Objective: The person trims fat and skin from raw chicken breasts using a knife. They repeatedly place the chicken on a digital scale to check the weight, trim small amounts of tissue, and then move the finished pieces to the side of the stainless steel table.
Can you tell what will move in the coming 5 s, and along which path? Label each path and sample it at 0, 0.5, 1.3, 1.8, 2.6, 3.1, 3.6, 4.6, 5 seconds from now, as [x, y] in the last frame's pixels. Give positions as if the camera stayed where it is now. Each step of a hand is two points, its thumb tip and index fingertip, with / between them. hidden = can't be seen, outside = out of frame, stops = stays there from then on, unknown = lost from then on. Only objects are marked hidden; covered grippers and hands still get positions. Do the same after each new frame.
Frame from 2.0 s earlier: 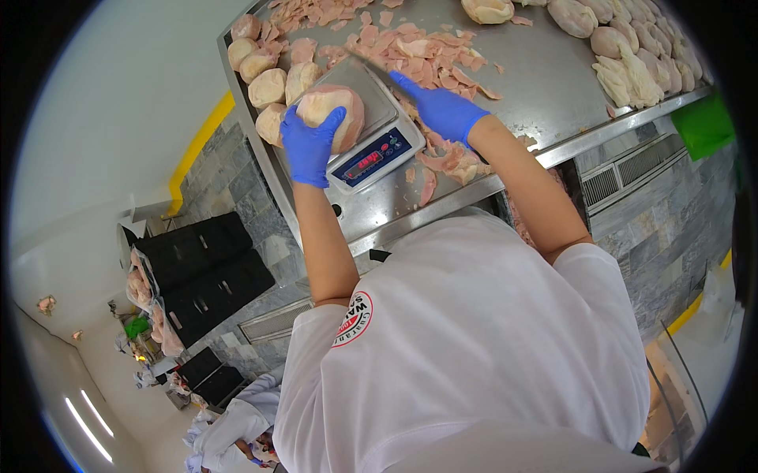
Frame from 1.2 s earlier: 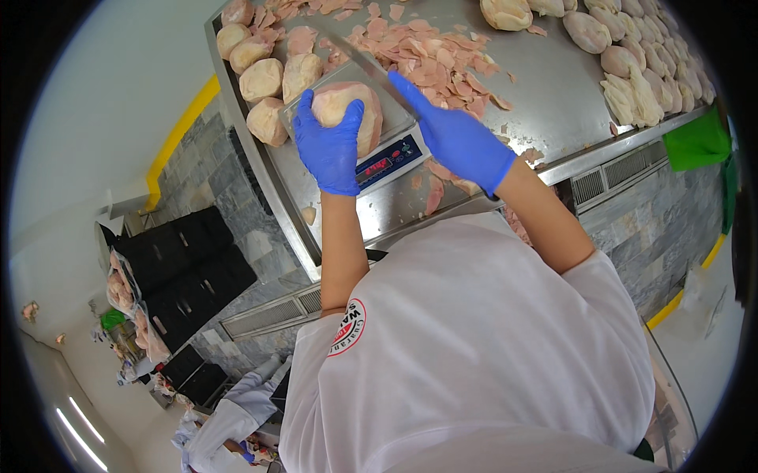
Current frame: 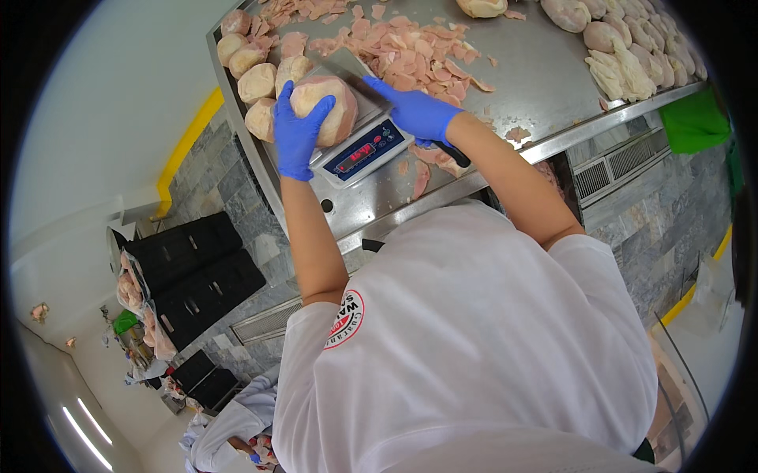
large knife with black handle: [385, 97] [342, 73] [456, 72] [450, 80] [453, 84] stops
round chicken piece with pale fat: [322, 110] [326, 108] [324, 111] [324, 111] [284, 215] hidden hidden hidden hidden
oval pink chicken piece: [481, 5] [481, 5] [481, 5] [481, 5] [481, 5] [481, 5] [481, 5] [482, 28] [377, 82]
left hand: [327, 100]/[286, 84] [340, 101]/[298, 82] [277, 110]/[253, 101] [284, 139]/[259, 131] [297, 219]/[276, 218] [221, 204]/[216, 200] unknown
right hand: [406, 116]/[371, 82] [365, 88]/[329, 57] [475, 110]/[466, 71] [467, 110]/[468, 74] [307, 184]/[285, 166] [392, 129]/[377, 108] [519, 74]/[520, 59] [500, 44]/[505, 32] [394, 101]/[393, 45]

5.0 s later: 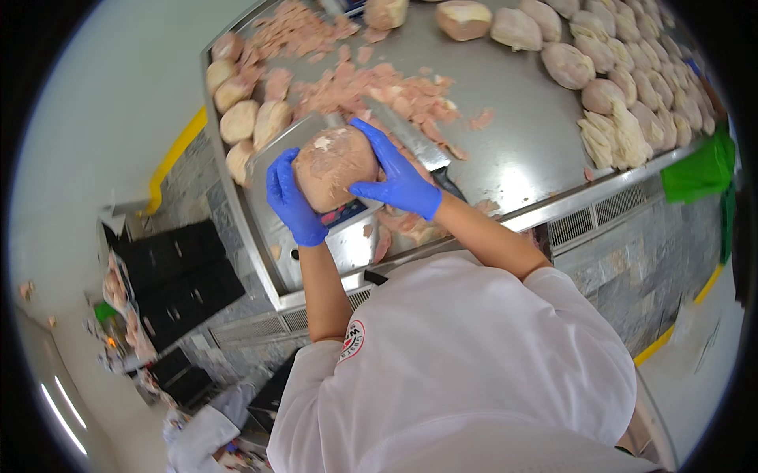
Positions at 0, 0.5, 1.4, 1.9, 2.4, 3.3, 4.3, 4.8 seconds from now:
large knife with black handle: [426, 156] [412, 148] [371, 163] [309, 213] [275, 181] [281, 185] [397, 143] [403, 139]
oval pink chicken piece: [335, 168] [280, 195] [280, 195] [289, 183] [289, 183] [280, 179] [273, 186] [279, 181]
left hand: [285, 163]/[295, 152] [255, 220]/[240, 209] [287, 230]/[228, 190] [300, 201]/[260, 156] [309, 209]/[273, 150] [294, 192]/[264, 160] [281, 197]/[246, 157] [288, 188]/[250, 157]
right hand: [352, 187]/[359, 120] [419, 172]/[420, 129] [386, 182]/[396, 148] [340, 222]/[344, 167] [305, 190]/[306, 137] [314, 199]/[317, 150] [414, 126]/[381, 155] [431, 118]/[374, 133]

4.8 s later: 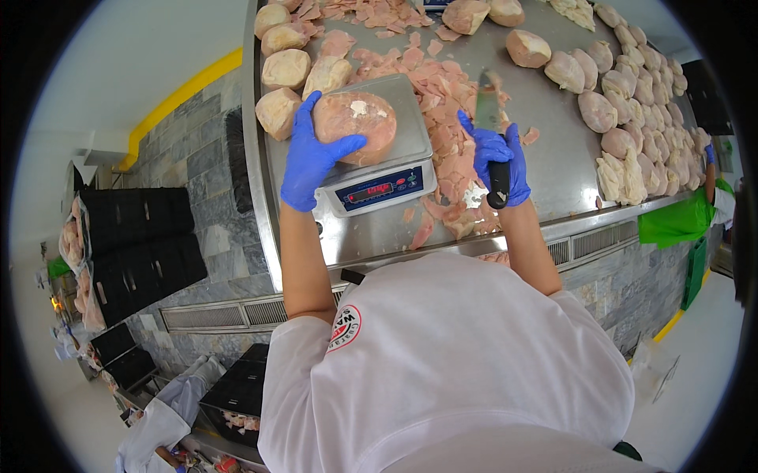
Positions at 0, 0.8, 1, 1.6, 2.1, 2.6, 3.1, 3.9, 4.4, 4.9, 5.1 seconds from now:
large knife with black handle: [490, 128] [400, 153] [384, 140] [381, 129] [346, 100] [474, 120] [447, 136] [414, 145] [401, 136] [387, 133] [391, 133]
oval pink chicken piece: [354, 128] [355, 125] [356, 126] [367, 129] [361, 125] [355, 122] [355, 123] [391, 123] [389, 124] [383, 130] [382, 131]
left hand: [362, 138]/[318, 94] [355, 139]/[337, 85] [355, 139]/[341, 84] [362, 130]/[359, 81] [359, 144]/[346, 82] [336, 134]/[277, 82] [342, 109]/[296, 55] [401, 150]/[370, 90] [399, 157]/[367, 92] [385, 165]/[367, 95] [383, 169]/[367, 99]
right hand: [512, 119]/[459, 114] [432, 174]/[437, 120] [416, 159]/[419, 105] [417, 144]/[405, 96] [373, 112]/[363, 78] [475, 114]/[477, 104] [445, 159]/[465, 126] [424, 174]/[446, 119] [421, 161]/[426, 104] [413, 159]/[412, 104] [417, 156]/[412, 107]

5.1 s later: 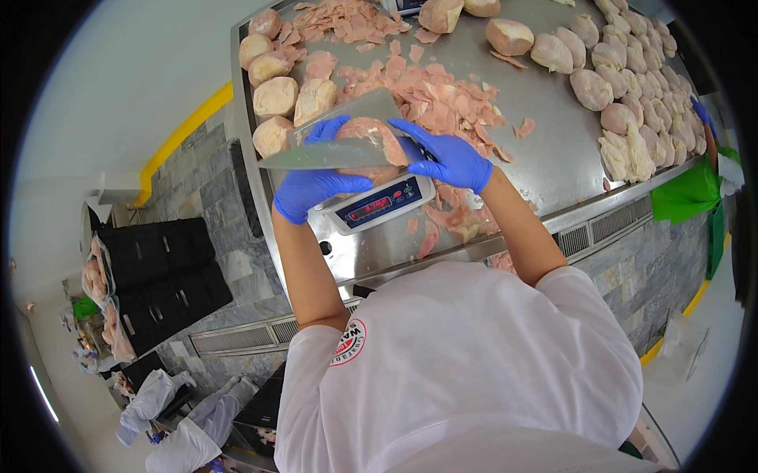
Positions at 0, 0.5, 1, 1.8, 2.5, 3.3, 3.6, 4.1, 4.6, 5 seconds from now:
large knife with black handle: [373, 153] [421, 112] [461, 139] [458, 136] stops
oval pink chicken piece: [367, 150] [365, 155] [360, 160] [302, 255] hidden hidden hidden hidden hidden hidden
plump pink chicken piece: [509, 37] [509, 37] [509, 37] [509, 37] [509, 37] [499, 38] [510, 79] [526, 151] [492, 105] [489, 117]
left hand: [373, 188]/[348, 121] [373, 184]/[333, 116] [324, 191]/[280, 163] [277, 280]/[285, 255] [136, 292]/[131, 251] unknown
right hand: [405, 169]/[394, 121] [416, 122]/[420, 106] [463, 161]/[486, 132] [346, 249]/[312, 215] [457, 179]/[451, 146] [489, 41]/[486, 21] [499, 75]/[498, 59] [560, 148]/[547, 138] [500, 77]/[499, 59] [494, 99]/[488, 96]

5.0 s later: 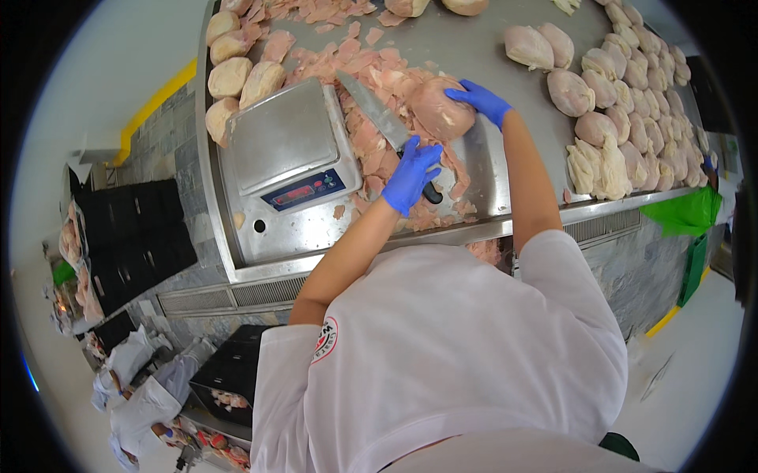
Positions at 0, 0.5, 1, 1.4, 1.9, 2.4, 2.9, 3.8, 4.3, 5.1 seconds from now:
large knife with black handle: [390, 128] [390, 128] [390, 128] [405, 130] [399, 105] [296, 177] [269, 143] [248, 111] [275, 156] [297, 88]
plump pink chicken piece: [442, 108] [455, 145] [274, 151] [255, 153] [255, 153] [260, 144] [261, 146] [256, 152] [259, 142] [287, 154]
left hand: [437, 150]/[423, 137] [471, 177]/[428, 123] [272, 154]/[244, 138] [214, 167]/[205, 146] [234, 194]/[194, 141] [264, 175]/[239, 105] [258, 176]/[251, 106] [253, 171]/[245, 103] [251, 149]/[239, 110] [269, 178]/[280, 117]
right hand: [446, 90]/[446, 86] [476, 137]/[467, 124] [331, 160]/[339, 114] [420, 168]/[430, 131] [381, 142]/[411, 110] [315, 202]/[339, 151] [291, 159]/[307, 107] [262, 135]/[268, 96] [302, 175]/[314, 117] [306, 102]/[308, 80]

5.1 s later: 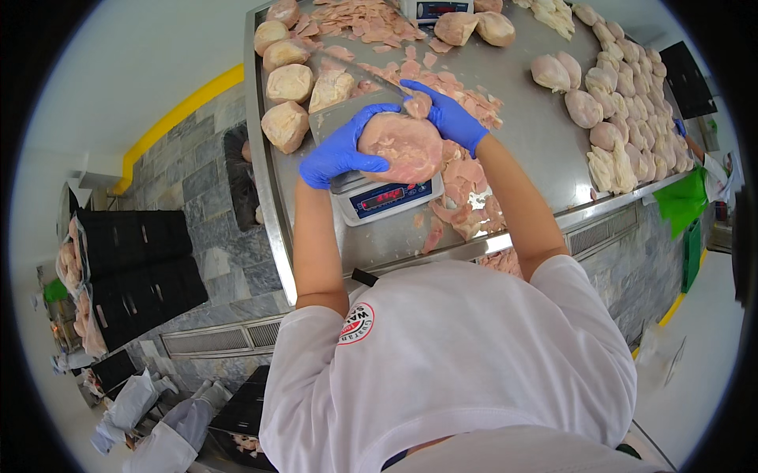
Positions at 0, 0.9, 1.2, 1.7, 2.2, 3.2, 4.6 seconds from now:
large knife with black handle: [397, 90] [382, 131] [357, 97] [382, 133] [402, 111] [466, 106] [454, 145]
plump pink chicken piece: [400, 147] [373, 127] [373, 123] [373, 124] [382, 136] [372, 135] [389, 152]
left hand: [386, 168]/[389, 111] [366, 137]/[356, 90] [358, 128]/[336, 93] [384, 147]/[349, 93] [380, 166]/[354, 102] [296, 165]/[264, 150] [386, 169]/[411, 127]
right hand: [411, 102]/[404, 85] [412, 140]/[402, 87] [376, 120]/[377, 76] [412, 150]/[409, 99] [422, 125]/[413, 104] [471, 131]/[486, 106] [462, 178]/[470, 132]

